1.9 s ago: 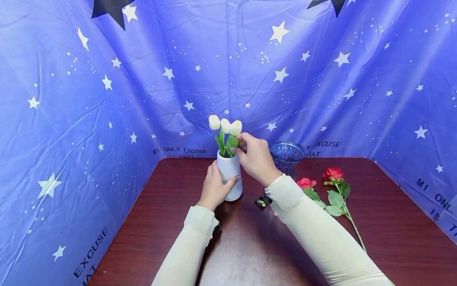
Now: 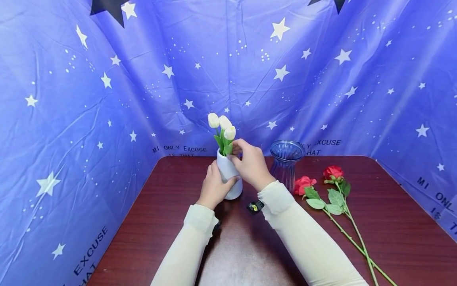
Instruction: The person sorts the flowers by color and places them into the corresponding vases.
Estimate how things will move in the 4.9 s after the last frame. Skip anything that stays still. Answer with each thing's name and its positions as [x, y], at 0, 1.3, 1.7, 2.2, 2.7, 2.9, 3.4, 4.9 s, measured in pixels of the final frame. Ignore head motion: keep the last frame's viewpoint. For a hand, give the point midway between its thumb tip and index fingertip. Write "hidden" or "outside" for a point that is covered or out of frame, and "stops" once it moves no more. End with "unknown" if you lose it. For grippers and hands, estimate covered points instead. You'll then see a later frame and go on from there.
red rose with shorter stem: [323, 209] [323, 209] [323, 209] [323, 209] [323, 209] [323, 209] [323, 209] [336, 210]
left hand: [234, 168] [233, 191] [231, 200] [251, 196] [275, 180] [280, 179] [287, 176] [291, 164]
right hand: [235, 151] [265, 177] [285, 187] [305, 196] [320, 196] [323, 197] [324, 201] [339, 214]

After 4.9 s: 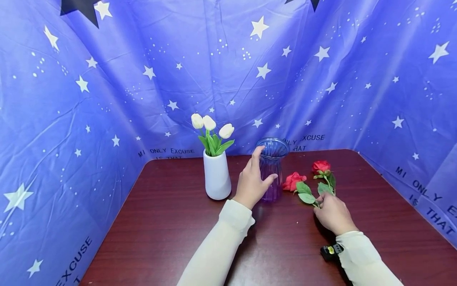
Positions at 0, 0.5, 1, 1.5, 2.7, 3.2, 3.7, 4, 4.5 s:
red rose with shorter stem: [314, 204] [312, 203] [312, 186] [310, 165] [328, 151] [341, 142] [351, 135] [355, 131] [362, 127]
red rose with long leafy stem: [330, 190] [330, 190] [314, 196] [318, 186] stops
right hand: [325, 207] [324, 207] [323, 190] [318, 172] [336, 147] [349, 142] [364, 132] [373, 128] [385, 126]

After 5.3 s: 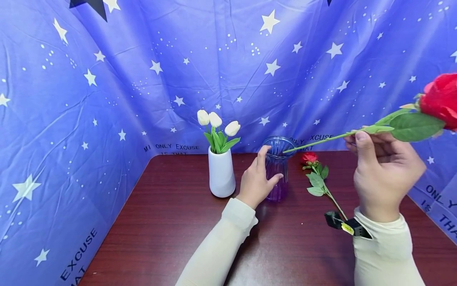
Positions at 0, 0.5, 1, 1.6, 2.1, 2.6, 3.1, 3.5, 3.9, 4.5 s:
red rose with shorter stem: [361, 132] [338, 134] [323, 137] [311, 142] [303, 145] [298, 148] [294, 150] [292, 150] stops
right hand: [368, 132] [345, 136] [330, 139] [318, 144] [310, 147] [307, 150] [304, 151] [304, 151] [307, 147] [303, 150]

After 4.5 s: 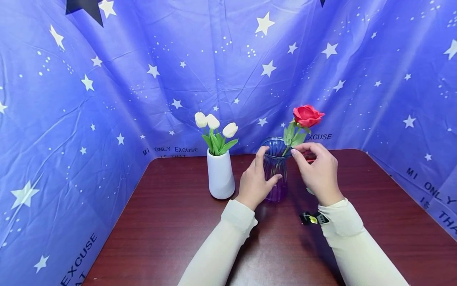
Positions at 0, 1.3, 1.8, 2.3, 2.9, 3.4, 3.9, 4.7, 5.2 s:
red rose with long leafy stem: [311, 162] [311, 162] [311, 162] [311, 162] [311, 162] [311, 162] [330, 195] [327, 193] [327, 191]
right hand: [300, 149] [318, 167] [323, 177] [325, 182] [329, 185] [333, 188] [336, 191] [331, 196] [331, 196]

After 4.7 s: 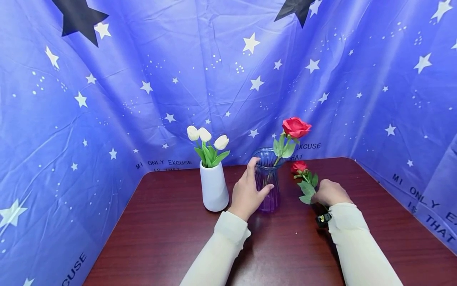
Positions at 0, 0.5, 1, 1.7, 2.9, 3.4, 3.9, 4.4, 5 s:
red rose with long leafy stem: [316, 199] [316, 198] [317, 197] [316, 188] [322, 174] [322, 171] [323, 167] [324, 163] [329, 157]
right hand: [323, 202] [322, 202] [325, 201] [325, 195] [325, 177] [326, 170] [326, 166] [327, 163] [334, 154]

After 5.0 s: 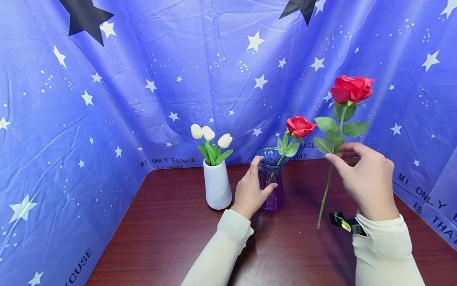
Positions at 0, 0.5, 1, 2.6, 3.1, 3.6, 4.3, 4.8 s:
red rose with long leafy stem: [333, 156] [341, 148] [354, 143] hidden hidden hidden [327, 145] [318, 145]
right hand: [338, 153] [347, 146] [357, 143] unknown

